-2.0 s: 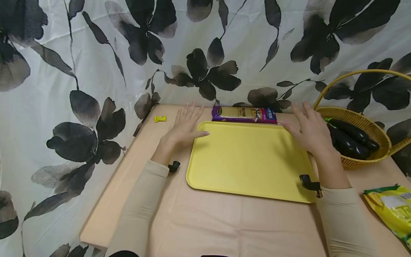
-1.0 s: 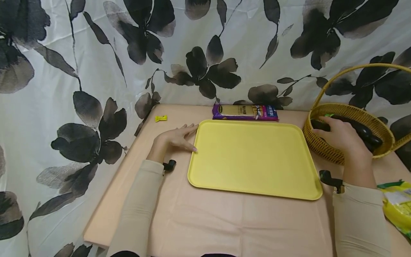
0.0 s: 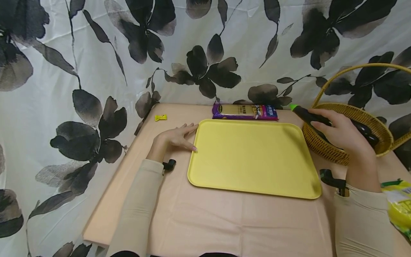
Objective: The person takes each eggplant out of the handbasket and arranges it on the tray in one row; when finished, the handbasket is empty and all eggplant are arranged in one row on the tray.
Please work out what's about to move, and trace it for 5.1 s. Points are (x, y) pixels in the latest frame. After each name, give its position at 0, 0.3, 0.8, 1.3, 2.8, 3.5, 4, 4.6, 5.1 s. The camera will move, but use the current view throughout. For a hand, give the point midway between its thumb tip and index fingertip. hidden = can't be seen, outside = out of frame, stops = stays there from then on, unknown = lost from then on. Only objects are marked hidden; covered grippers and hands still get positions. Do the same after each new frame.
dark purple eggplant with green stem: (313, 120) (290, 121) (274, 124) (252, 133) (217, 146) (213, 147) (210, 147) stops
right hand: (310, 115) (288, 117) (269, 122) (246, 131) (208, 144) (205, 145) (203, 145) (206, 142) (241, 117)

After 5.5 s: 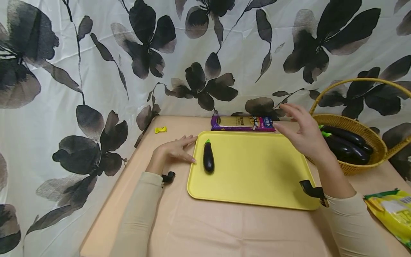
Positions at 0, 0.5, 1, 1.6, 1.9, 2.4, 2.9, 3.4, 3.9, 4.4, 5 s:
dark purple eggplant with green stem: (336, 148) (336, 148) (319, 143) (326, 143) (326, 144) (329, 139) (316, 130) (296, 131) (273, 135) (254, 141) (234, 150)
right hand: (277, 115) (312, 118) (317, 131) (319, 137) (322, 139) (326, 134) (313, 123) (293, 121) (271, 129) (251, 138) (229, 147)

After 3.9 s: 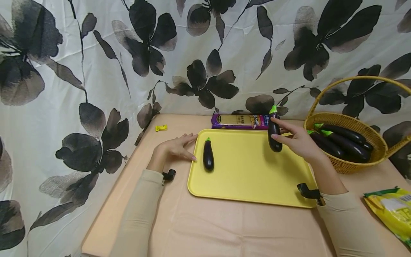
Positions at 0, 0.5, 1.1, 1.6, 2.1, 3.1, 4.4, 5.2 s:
dark purple eggplant with green stem: (274, 131) (254, 138) (235, 147) (226, 152) (221, 155) stops
right hand: (271, 126) (251, 135) (229, 144) (221, 148) (216, 151) (214, 151) (267, 124) (316, 112)

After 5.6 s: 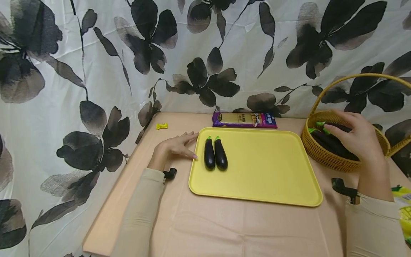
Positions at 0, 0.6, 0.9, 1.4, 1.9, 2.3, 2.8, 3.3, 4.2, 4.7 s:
dark purple eggplant with green stem: (338, 138) (338, 138) (342, 142) (344, 139) (347, 138) (343, 130) (327, 122) (304, 129) (273, 141) (259, 146)
right hand: (332, 116) (344, 125) (344, 129) (339, 135) (344, 134) (342, 123) (328, 116) (303, 120) (268, 135) (252, 140)

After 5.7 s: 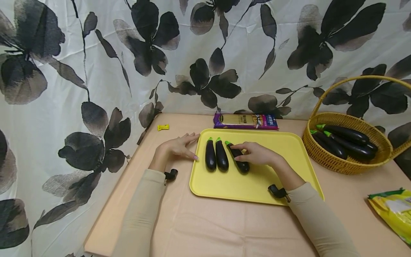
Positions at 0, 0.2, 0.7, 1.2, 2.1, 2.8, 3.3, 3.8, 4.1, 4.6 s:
right hand: (232, 154) (232, 156) (229, 157) (229, 159) (239, 140) (294, 115) (315, 115) (331, 118) (335, 124) (338, 130)

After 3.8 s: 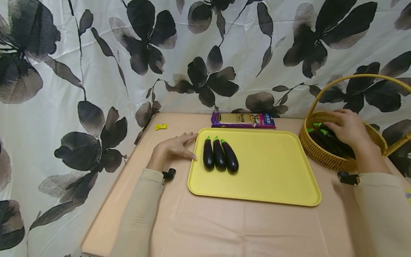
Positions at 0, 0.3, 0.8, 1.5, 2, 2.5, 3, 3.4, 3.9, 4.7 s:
dark purple eggplant with green stem: (334, 128) (339, 129) (339, 130) (337, 124) (333, 123) (305, 121) (281, 125) (266, 131) (253, 143) (246, 155)
right hand: (327, 116) (331, 122) (334, 128) (337, 121) (332, 120) (301, 118) (278, 124) (263, 132) (249, 143) (241, 154)

